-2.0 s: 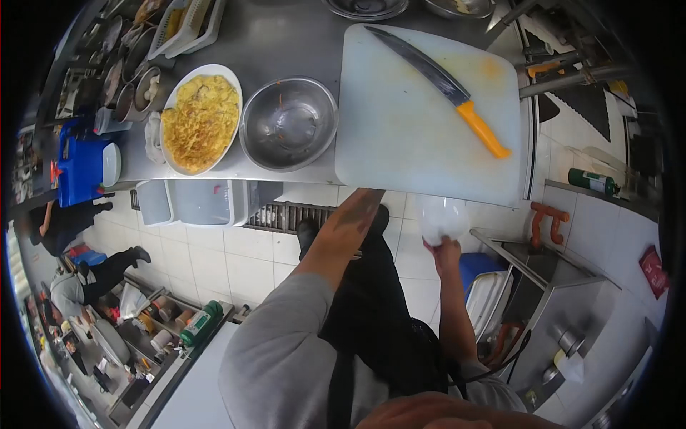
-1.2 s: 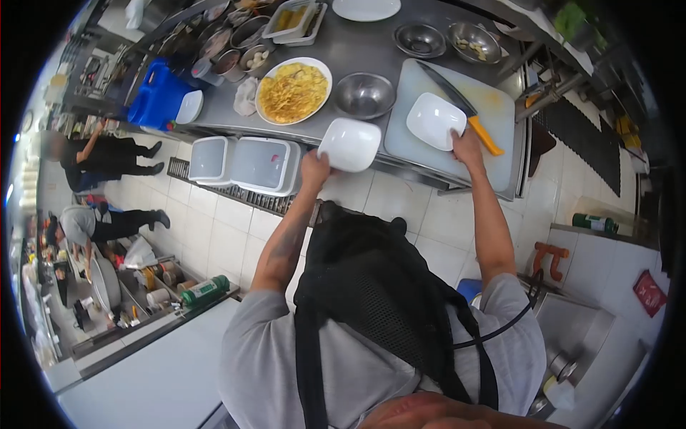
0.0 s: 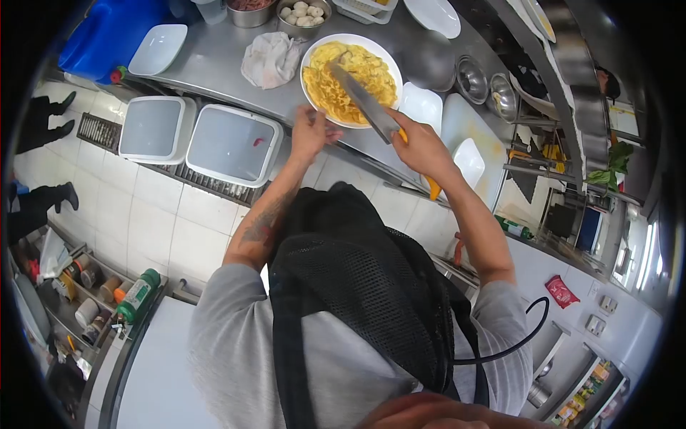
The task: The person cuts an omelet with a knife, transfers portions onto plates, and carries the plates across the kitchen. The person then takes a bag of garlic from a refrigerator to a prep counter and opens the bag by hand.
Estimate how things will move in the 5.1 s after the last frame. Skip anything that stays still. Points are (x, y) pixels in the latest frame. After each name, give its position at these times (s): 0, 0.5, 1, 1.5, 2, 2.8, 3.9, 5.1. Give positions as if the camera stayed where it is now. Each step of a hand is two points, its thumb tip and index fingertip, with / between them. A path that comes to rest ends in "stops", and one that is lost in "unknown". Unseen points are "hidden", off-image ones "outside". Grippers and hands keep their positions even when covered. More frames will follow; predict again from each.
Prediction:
knife with orange handle: (381, 121) (395, 133) (416, 137) (428, 150) (372, 141) (431, 163) (456, 172) (403, 117)
yellow omelet slice: hidden hidden hidden hidden hidden (415, 85) (415, 109) (415, 109)
left hand: (323, 111)/(318, 109) (320, 104)/(313, 94) (308, 93)/(297, 77) (308, 78)/(305, 70) (316, 86)/(307, 76) (423, 95)/(412, 86) (392, 85)/(383, 72) (306, 88)/(300, 83)
right hand: (398, 133)/(389, 108) (421, 139)/(399, 120) (447, 144)/(426, 127) (456, 160)/(439, 147) (385, 146)/(378, 128) (442, 176)/(444, 156) (466, 187)/(465, 172) (429, 135)/(415, 114)

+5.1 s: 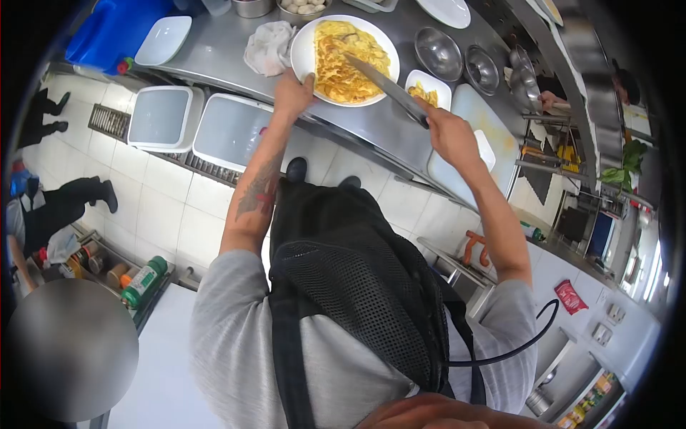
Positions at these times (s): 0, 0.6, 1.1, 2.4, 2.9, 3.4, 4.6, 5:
knife with orange handle: (405, 102) (417, 105) (444, 107) (472, 193) (491, 263) (457, 130) (380, 120) (407, 111)
browned omelet slice: hidden (343, 92) (343, 92) (474, 113) (474, 156) stops
left hand: (306, 74)/(301, 69) (313, 84)/(308, 73) (303, 80)/(296, 66) (472, 133)/(482, 125) (460, 137)/(457, 131) (346, 104)/(347, 111) (304, 94)/(298, 88) (316, 104)/(303, 94)
right hand: (432, 121)/(417, 98) (449, 111)/(421, 95) (472, 107)/(453, 95) (477, 205)/(483, 187) (493, 276)/(493, 260) (480, 149)/(468, 126) (399, 126)/(383, 108) (429, 111)/(405, 98)

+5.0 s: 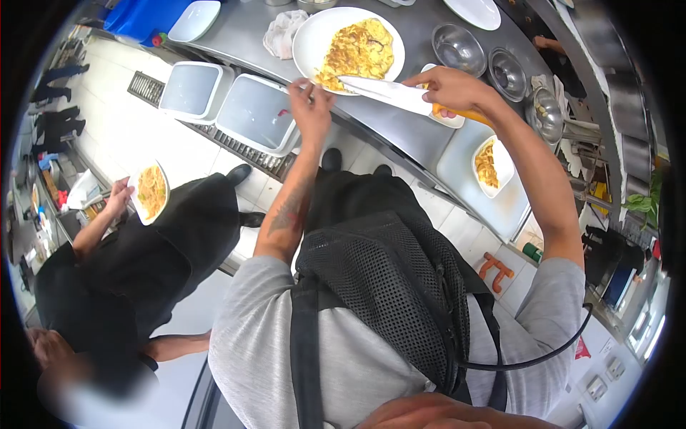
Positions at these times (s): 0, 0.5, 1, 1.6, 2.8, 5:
white square dish: (493, 166) (493, 166) (493, 166) (493, 166) (493, 166) (520, 183)
knife with orange handle: (407, 99) (395, 116) (499, 204) (482, 152) (407, 103) (573, 126)
browned omelet slice: (487, 166) (487, 166) (487, 166) (487, 166) (487, 166) (528, 190)
small omelet piece: (328, 82) (326, 69) (501, 135) (514, 163) hidden (533, 173)
left hand: (319, 87)/(310, 77) (331, 73)/(326, 64) (495, 155)/(497, 138) (384, 104)/(370, 97) (335, 93)/(327, 93) (422, 116)/(419, 104)
right hand: (429, 100)/(407, 86) (407, 121)/(394, 104) (506, 219)/(506, 198) (504, 178)/(503, 155) (424, 106)/(407, 90) (519, 211)/(520, 202)

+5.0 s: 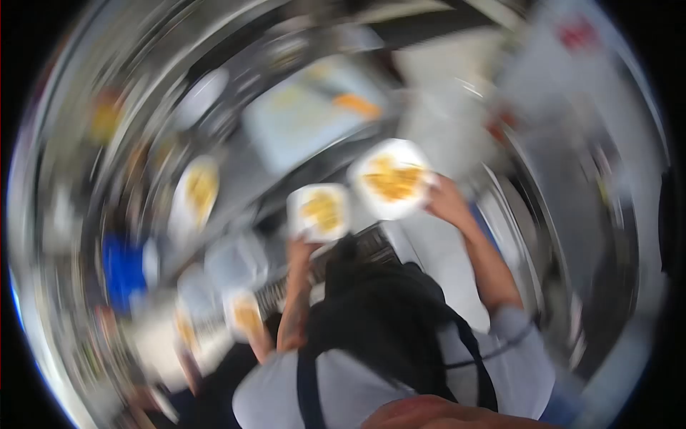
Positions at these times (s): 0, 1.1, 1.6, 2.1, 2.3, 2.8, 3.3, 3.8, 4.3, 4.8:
white square dish: (392, 178) (243, 275) (178, 272) (130, 320) (123, 316) (113, 326) (103, 340) (101, 325) (95, 321) (89, 316)
white square dish: (319, 212) (222, 320) (200, 329) (192, 358) (170, 353) (131, 363) (126, 365) (111, 343) (113, 328) (86, 292)
yellow omelet slice: (320, 211) (223, 318) (203, 329) (195, 356) (172, 351) (132, 362) (126, 364) (112, 342) (114, 327) (86, 292)
browned omelet slice: (393, 182) (247, 274) (182, 271) (132, 319) (124, 315) (114, 325) (104, 340) (102, 325) (96, 321) (90, 316)
small omelet piece: (383, 165) (229, 284) (170, 274) (125, 324) (119, 320) (110, 329) (100, 343) (98, 327) (92, 322) (86, 313)
left hand: (317, 237)/(312, 230) (221, 340)/(219, 335) (186, 348)/(188, 345) (182, 367)/(183, 365) (158, 363)/(160, 362) (118, 368)/(119, 368) (112, 370)/(113, 369) (100, 356)/(100, 354) (98, 339)/(99, 338) (81, 307)/(81, 304)
right hand: (416, 193)/(410, 186) (242, 255)/(244, 260) (177, 265)/(180, 268) (126, 312)/(129, 315) (119, 311)/(121, 313) (109, 321)/(111, 323) (99, 336)/(101, 337) (99, 325)/(100, 326) (93, 321)/(94, 322) (90, 321)/(90, 320)

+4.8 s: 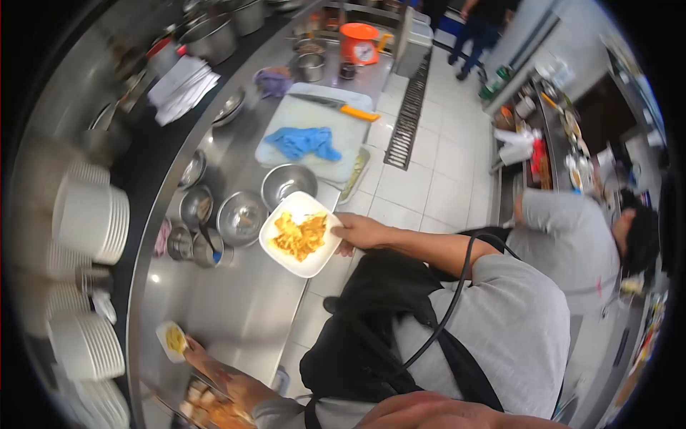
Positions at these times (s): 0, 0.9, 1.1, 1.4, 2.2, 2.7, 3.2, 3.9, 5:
white square dish: (301, 234) (321, 173) (323, 123) (340, 74) (248, 48) (192, 86) (175, 118) (164, 173) (206, 170)
yellow omelet slice: (175, 340) (183, 352) (183, 352) (183, 352) hidden hidden hidden hidden hidden
browned omelet slice: (303, 238) (325, 176) (327, 127) (344, 78) (251, 50) (195, 88) (178, 118) (166, 172) (208, 169)
small omelet piece: (285, 224) (327, 160) (329, 117) (345, 77) (249, 56) (194, 96) (179, 127) (174, 178) hidden
left hand: (187, 345)/(184, 339) (230, 216)/(217, 209) (239, 160)/(231, 154) (233, 84)/(224, 88) (221, 79)/(217, 87) (219, 106)/(222, 110) (233, 91)/(241, 96) (189, 166)/(195, 164) (196, 132)/(201, 130)
right hand: (334, 237)/(325, 238) (344, 182)/(343, 181) (353, 129)/(351, 130) (363, 83)/(361, 85) (263, 51)/(263, 54) (200, 84)/(200, 88) (182, 115)/(184, 118) (170, 169)/(173, 170) (214, 168)/(216, 168)

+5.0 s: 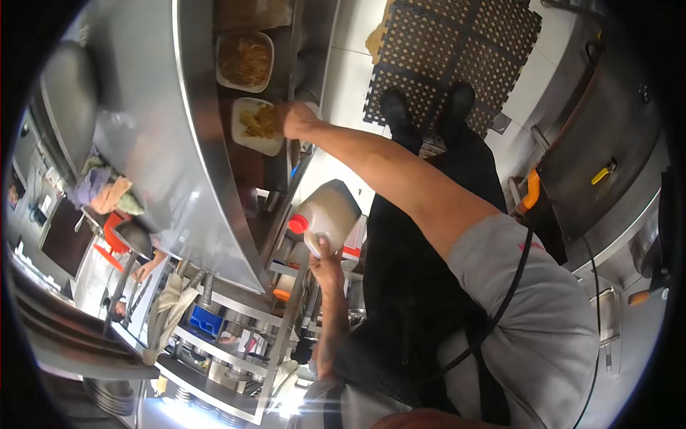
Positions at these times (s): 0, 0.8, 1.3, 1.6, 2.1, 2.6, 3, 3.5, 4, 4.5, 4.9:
white square dish: (258, 125) (245, 100) (245, 100) hidden hidden hidden hidden hidden hidden hidden hidden
browned omelet slice: (262, 125) (247, 103) (247, 103) hidden hidden hidden hidden hidden hidden hidden hidden
plastic jug with red cap: (326, 218) outside hidden hidden hidden hidden hidden hidden hidden hidden hidden
left hand: (323, 238)/(320, 231) outside outside (315, 267)/(312, 255) (285, 379)/(305, 384) (334, 326)/(334, 327) (263, 271)/(261, 267) (138, 221)/(128, 222) (134, 245)/(130, 246) (189, 274)/(189, 274) (181, 286)/(182, 285)
right hand: (279, 118)/(284, 115) (544, 77)/(541, 82) (571, 73)/(569, 74) (462, 104)/(456, 87) (211, 367)/(206, 357) (232, 323)/(231, 313) (170, 272)/(167, 265) (118, 246)/(115, 242) (131, 243)/(131, 239) (138, 243)/(137, 240) (148, 225)/(147, 223)

